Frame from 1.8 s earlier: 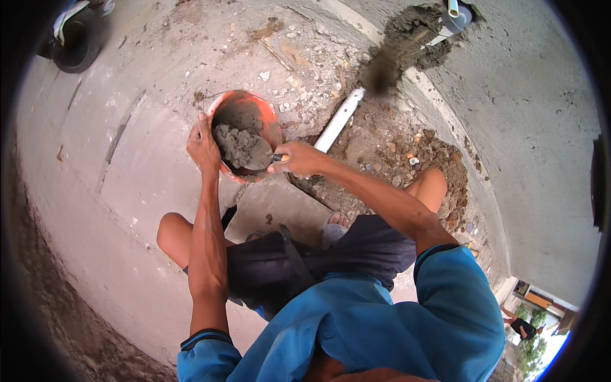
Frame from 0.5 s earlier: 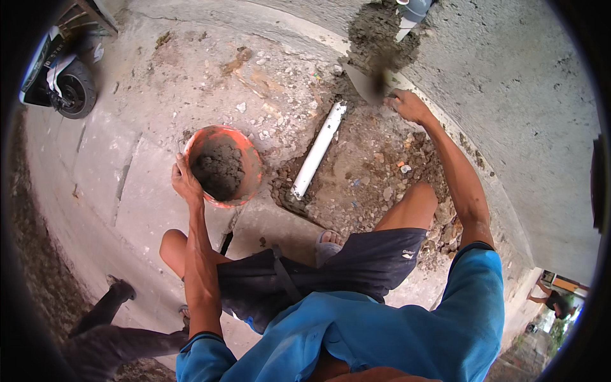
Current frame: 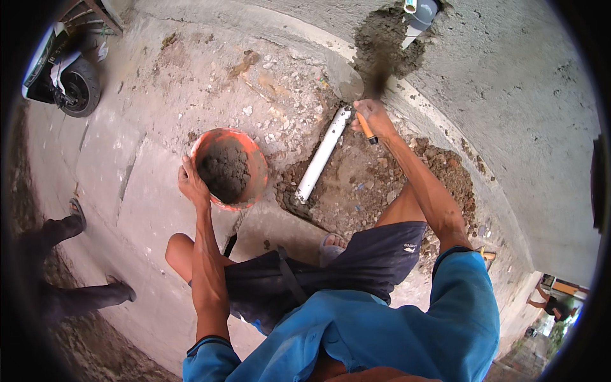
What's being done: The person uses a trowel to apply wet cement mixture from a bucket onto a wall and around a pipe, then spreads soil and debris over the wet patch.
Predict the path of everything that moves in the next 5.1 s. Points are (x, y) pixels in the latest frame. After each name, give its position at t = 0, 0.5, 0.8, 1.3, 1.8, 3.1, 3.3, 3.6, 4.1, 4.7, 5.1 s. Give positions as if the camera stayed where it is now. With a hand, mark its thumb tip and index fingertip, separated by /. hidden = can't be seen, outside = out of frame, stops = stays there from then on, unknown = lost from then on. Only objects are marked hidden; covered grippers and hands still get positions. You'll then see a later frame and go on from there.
orange plastic bucket: (229, 169) (228, 169) (228, 168) (226, 168) (225, 173) (241, 171) (236, 168) (230, 169) (227, 171) (235, 170) (228, 173)
trowel with orange handle: (351, 101) (379, 69) (387, 77) (402, 68) (383, 96) (266, 189) (301, 177) (333, 210) (421, 124) (261, 155) (243, 178)
left hand: (185, 157)/(198, 170) (185, 158)/(198, 168) (187, 154)/(200, 165) (185, 155)/(198, 165) (189, 157)/(195, 160) (208, 150)/(217, 158) (200, 151)/(210, 157) (189, 155)/(200, 159) (186, 158)/(197, 163) (200, 153)/(206, 158) (193, 158)/(201, 160)
right hand: (355, 99)/(355, 108) (363, 79)/(370, 76) (379, 77)/(384, 80) (398, 71)/(399, 74) (384, 110)/(387, 108) (275, 205)/(281, 193) (312, 196)/(316, 179) (360, 216)/(359, 203) (428, 124)/(429, 135) (287, 172)/(287, 163) (266, 185)/(267, 184)

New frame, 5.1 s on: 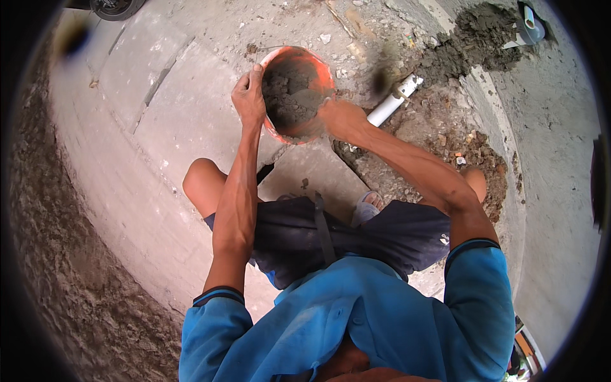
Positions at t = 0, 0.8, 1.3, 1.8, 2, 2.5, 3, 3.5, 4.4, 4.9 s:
orange plastic bucket: (296, 95) (297, 94) (301, 96) (304, 92) (307, 94) (310, 92) (310, 93) (309, 91) (303, 93) (307, 101)
trowel with orange handle: (309, 105) (358, 136) (492, 97) (454, 95) (456, 87) (488, 109) (486, 104) (467, 75) (448, 82) (309, 108)
left hand: (261, 66)/(267, 72) (255, 68)/(262, 74) (264, 64)/(270, 73) (266, 61)/(271, 72) (270, 61)/(276, 70) (279, 59)/(284, 66) (281, 62)/(284, 70) (275, 59)/(280, 65) (269, 61)/(276, 73) (286, 68)/(285, 72)
right hand: (333, 120)/(333, 120) (382, 157)/(382, 145) (497, 97)/(494, 108) (466, 118)/(468, 112) (466, 105)/(470, 104) (488, 120)/(492, 126) (489, 114)/(493, 120) (472, 98)/(479, 96) (462, 108)/(465, 104) (327, 120)/(333, 117)

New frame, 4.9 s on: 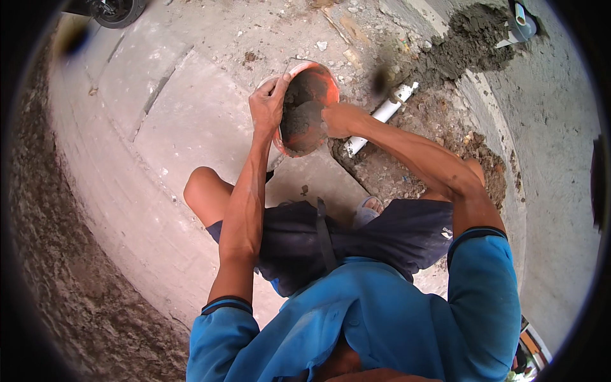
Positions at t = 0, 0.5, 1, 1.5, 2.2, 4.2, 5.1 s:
orange plastic bucket: (306, 108) (304, 103) (292, 101) (298, 99) (297, 106) (299, 101) (310, 81)
trowel with orange handle: (308, 116) (324, 133) (434, 122) (424, 138) (302, 127) (499, 104) (433, 113)
left hand: (286, 76)/(285, 80) (273, 72)/(278, 82) (249, 72)/(257, 84) (265, 67)/(266, 72) (268, 80)/(273, 88) (264, 71)/(273, 74) (281, 66)/(271, 70)
right hand: (327, 127)/(332, 123) (333, 157)/(341, 149) (470, 127)/(458, 127) (441, 146)/(437, 156) (326, 139)/(328, 136) (488, 124)/(478, 107) (418, 121)/(412, 124)

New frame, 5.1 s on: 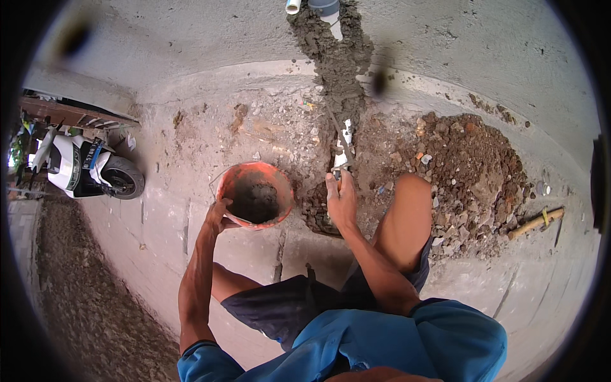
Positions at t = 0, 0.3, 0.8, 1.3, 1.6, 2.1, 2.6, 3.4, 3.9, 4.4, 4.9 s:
orange plastic bucket: (255, 195) (259, 128) (277, 121) stops
trowel with orange handle: (344, 153) (353, 143) (328, 144) (310, 150) (286, 152) (303, 155) (301, 159) (302, 157) (300, 151) stops
short white pipe with blue print: (293, 6) (293, 6) (293, 6) (293, 6) (312, 3) outside (301, 1) outside stops
left hand: (229, 200)/(232, 201) (234, 142)/(240, 146) (248, 142)/(248, 140) (309, 3)/(328, 0) (313, 2)/outside outside outside/(315, 3) outside (339, 5)/(334, 25) (315, 17)/(323, 22) (296, 39)/(310, 41)
right hand: (329, 174)/(335, 176) (336, 165)/(340, 172) (304, 161)/(307, 167) (277, 159)/(282, 164) (263, 168)/(267, 176) (275, 170)/(279, 172) (277, 172)/(274, 176) (277, 173)/(277, 174) (277, 168)/(274, 174) (271, 169)/(274, 172) (280, 171)/(291, 173)

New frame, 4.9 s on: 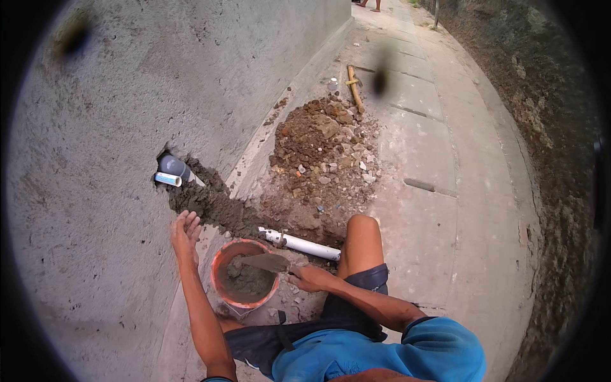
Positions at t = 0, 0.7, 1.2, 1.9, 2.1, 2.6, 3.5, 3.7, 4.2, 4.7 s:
orange plastic bucket: (245, 273) (240, 279) (250, 278) (248, 276) (249, 277) (248, 277) (246, 285) (250, 282) (234, 288) (240, 287)
trowel with orange handle: (271, 264) (260, 289) (262, 291) (256, 224) (296, 179) (290, 211) (264, 276) (265, 296) (225, 267) (220, 239)
left hand: (179, 223)/(184, 218) (215, 281)/(214, 276) (225, 277)/(226, 275) (218, 288)/(221, 286) (219, 289)/(222, 289) (223, 287)/(226, 287) (219, 284)/(219, 285) (228, 280)/(227, 279) (210, 303)/(219, 302) (218, 303)/(221, 300)
right hand: (286, 281)/(290, 276) (276, 291)/(280, 283) (269, 296)/(282, 294) (271, 242)/(259, 241) (275, 199)/(273, 189) (279, 239)/(286, 235) (277, 289)/(284, 284) (270, 303)/(282, 305) (234, 288)/(224, 285) (198, 256)/(206, 245)

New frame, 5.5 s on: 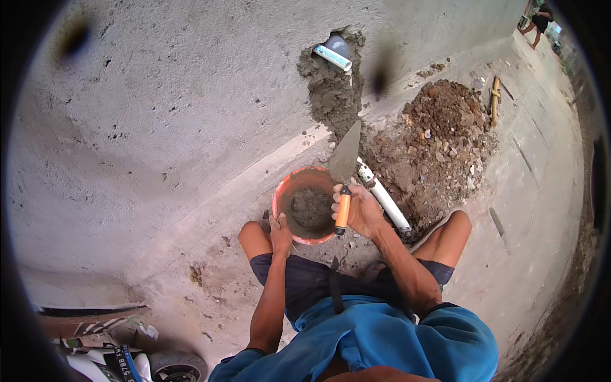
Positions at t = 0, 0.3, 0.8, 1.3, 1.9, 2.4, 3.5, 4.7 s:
orange plastic bucket: (309, 204) (304, 204) (329, 196) (312, 205) (306, 208) (308, 207) (315, 201) (321, 206)
trowel with orange handle: (345, 170) (280, 123) (303, 63) (302, 90) (317, 106) (283, 80) (257, 101) (345, 188)
left hand: (283, 214)/(277, 213) (287, 215)/(278, 212) (289, 214)/(282, 214) (284, 214)/(271, 214) (283, 215)/(272, 214) (286, 213)/(275, 212) (287, 218)/(275, 211) (299, 216)/(291, 204)
right hand: (350, 185)/(340, 190) (305, 118)/(301, 132) (290, 67)/(283, 76) (296, 92)/(295, 103) (310, 107)/(307, 116) (277, 85)/(271, 93) (255, 110)/(249, 125) (355, 216)/(355, 213)

